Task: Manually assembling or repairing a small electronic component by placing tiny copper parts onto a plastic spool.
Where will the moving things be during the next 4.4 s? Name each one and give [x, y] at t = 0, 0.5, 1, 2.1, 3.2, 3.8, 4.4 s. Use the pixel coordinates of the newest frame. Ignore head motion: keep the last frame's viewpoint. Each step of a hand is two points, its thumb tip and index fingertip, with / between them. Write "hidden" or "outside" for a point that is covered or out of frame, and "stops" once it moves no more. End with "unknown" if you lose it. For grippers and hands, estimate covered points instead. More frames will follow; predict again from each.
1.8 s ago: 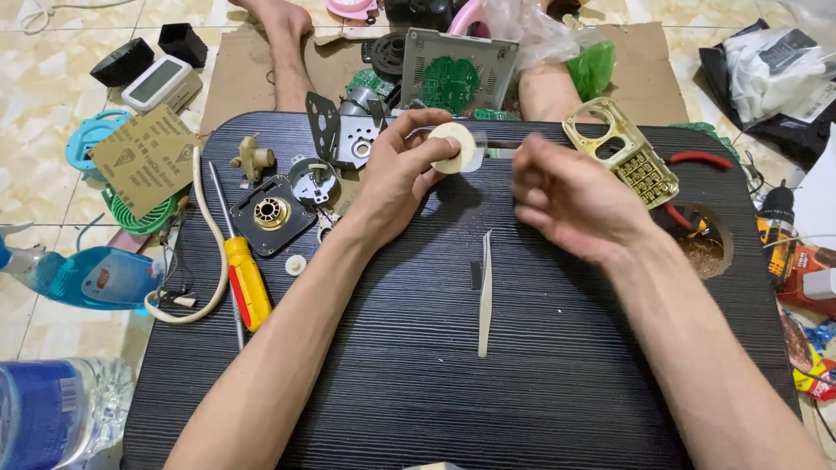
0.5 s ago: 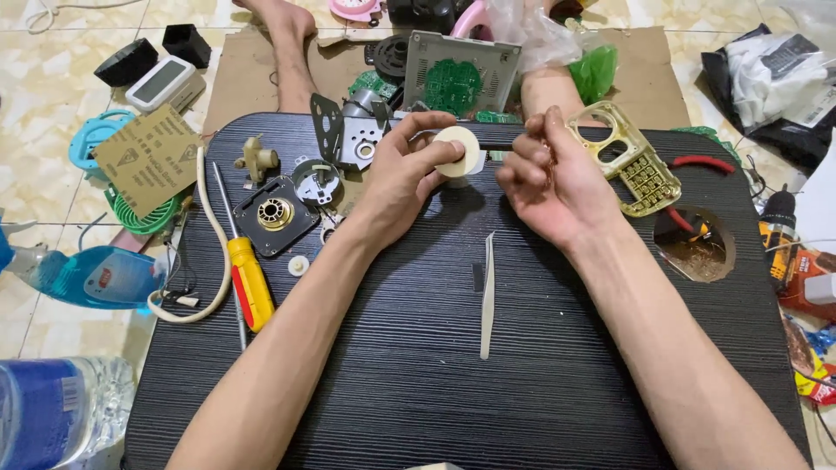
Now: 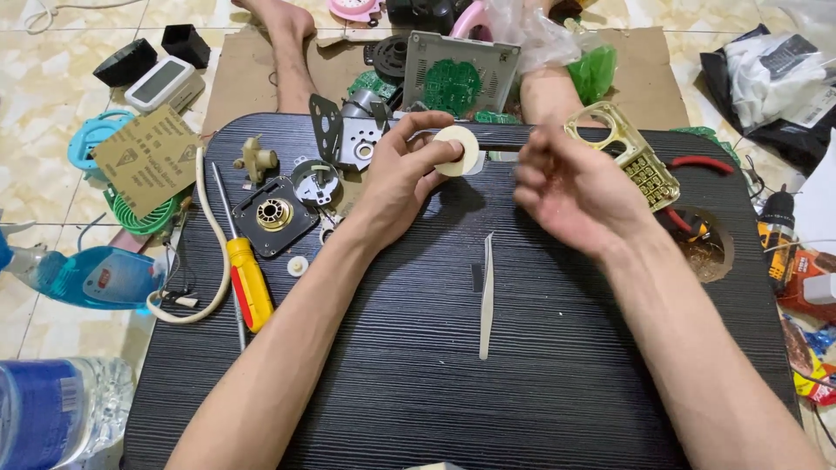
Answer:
bundle of thin copper wire: [550, 167] [553, 163] [557, 158] [550, 143] [560, 161] [554, 160] hidden
right hand: [550, 126]/[539, 140] [529, 124]/[518, 133] [592, 103]/[578, 119] [586, 96]/[576, 106] [594, 93]/[572, 100] [598, 109]/[572, 117] [498, 159]/[494, 162]

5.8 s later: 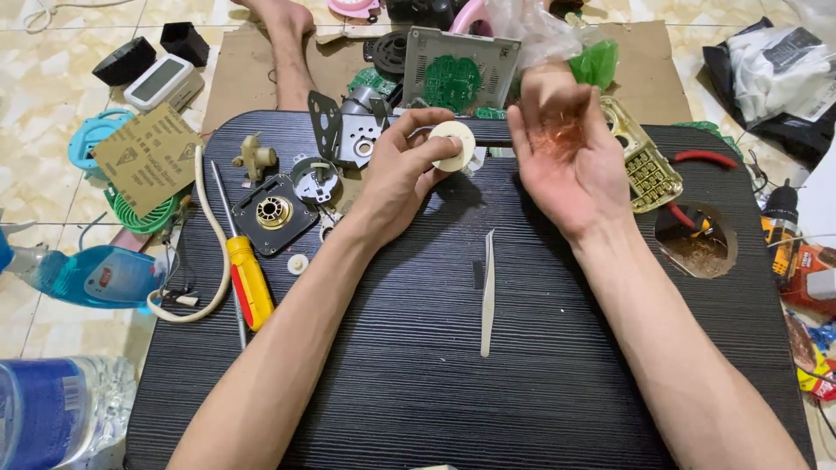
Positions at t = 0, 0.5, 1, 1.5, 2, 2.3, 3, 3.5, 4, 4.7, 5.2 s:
bundle of thin copper wire: [559, 138] [557, 141] [556, 143] [561, 149] [565, 155] [563, 158] [558, 164] [554, 169] [549, 170] [546, 147] [557, 161]
right hand: [599, 90]/[587, 90] [487, 174]/[483, 194] [600, 92]/[592, 95] [491, 174]/[491, 197] [599, 91]/[579, 99] [497, 154]/[495, 175] [559, 104]/[540, 118] [568, 114]/[550, 136] [551, 104]/[529, 125] [581, 91]/[557, 102] [570, 106]/[546, 120]

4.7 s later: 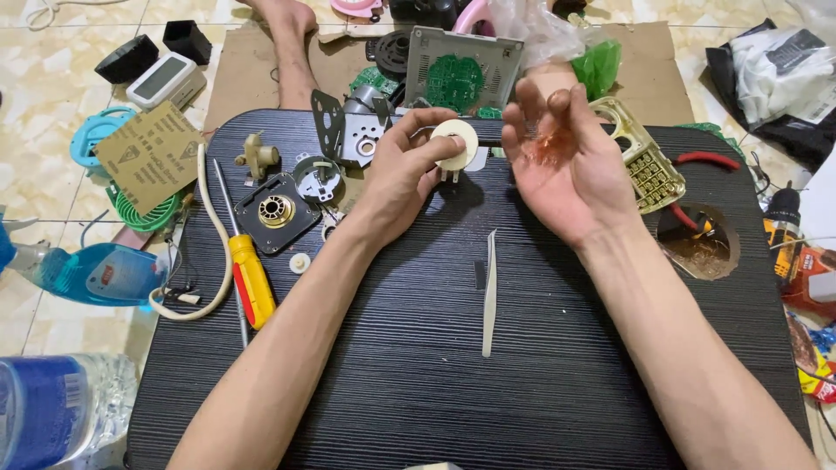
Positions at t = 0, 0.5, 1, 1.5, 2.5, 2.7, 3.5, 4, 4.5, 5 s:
bundle of thin copper wire: [549, 146] [560, 160] [556, 154] [552, 148] [551, 149] [549, 146] [548, 176] [555, 153] stops
right hand: [584, 90]/[561, 101] [573, 105]/[549, 119] [470, 175]/[478, 205] [595, 92]/[570, 106] [586, 93]/[564, 112] [587, 89]/[568, 108] [548, 119]/[540, 157] [578, 91]/[553, 112] [510, 148]/[505, 177] [586, 93]/[565, 112]

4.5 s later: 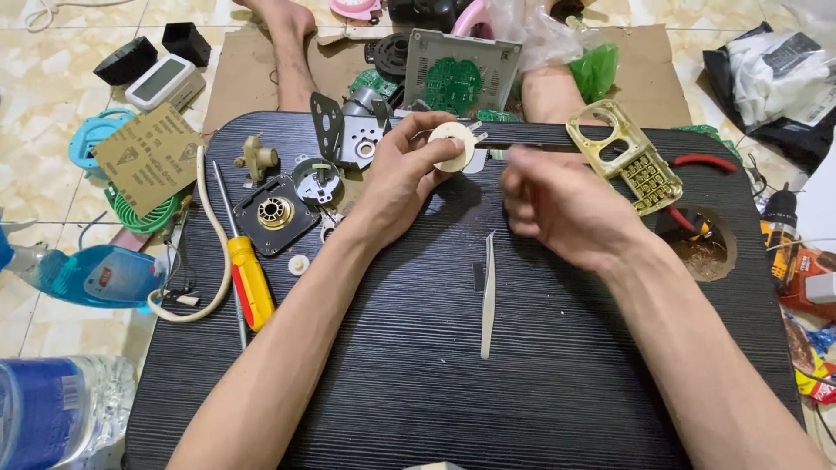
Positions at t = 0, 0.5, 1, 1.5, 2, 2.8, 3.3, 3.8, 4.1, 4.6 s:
bundle of thin copper wire: [557, 155] [558, 155] [578, 153] [557, 179] [560, 172] [564, 160] [566, 159] [567, 158] [569, 157] hidden
right hand: [511, 150]/[507, 179] [587, 96]/[567, 114] [609, 94]/[584, 113] [557, 115]/[534, 133] [519, 134]/[513, 169] [597, 105]/[574, 116] [505, 141]/[494, 140] [550, 122]/[540, 145] [605, 101]/[594, 103] [496, 162]/[499, 152]

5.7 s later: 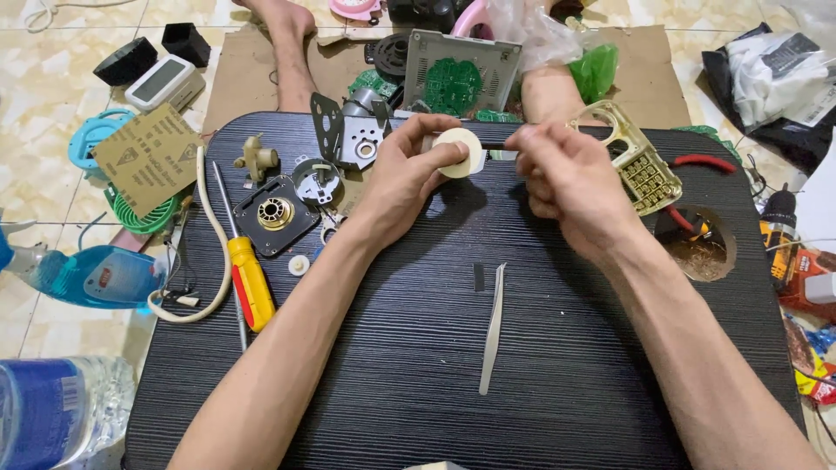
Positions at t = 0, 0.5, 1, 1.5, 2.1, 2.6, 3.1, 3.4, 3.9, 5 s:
bundle of thin copper wire: hidden [556, 161] [555, 160] [555, 159] [560, 163] [564, 167] [555, 179] [568, 168] [564, 159] [570, 167]
right hand: [523, 129]/[516, 136] [596, 98]/[574, 127] [529, 117]/[522, 128] [596, 101]/[576, 122] [502, 166]/[502, 191] [580, 100]/[552, 126] [574, 118]/[551, 140] [581, 106]/[556, 124] [585, 109]/[564, 123] [583, 101]/[554, 122]

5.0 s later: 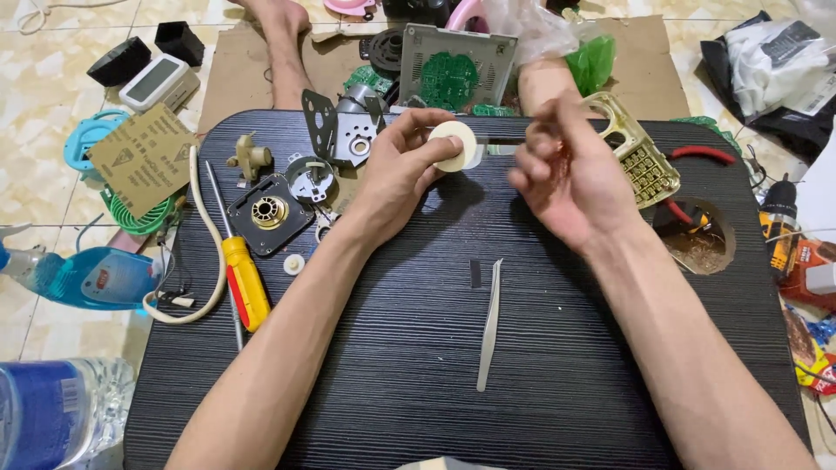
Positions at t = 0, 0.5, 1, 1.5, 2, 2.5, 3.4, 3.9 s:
bundle of thin copper wire: [562, 159] [555, 142] [561, 148] [567, 153] [543, 153] [537, 152] [564, 154] hidden
right hand: [573, 91]/[545, 114] [588, 95]/[569, 110] [488, 162]/[491, 185] [604, 94]/[601, 107] [548, 113]/[515, 88] [542, 115]/[505, 101] [584, 93]/[573, 79] [485, 172]/[493, 195]

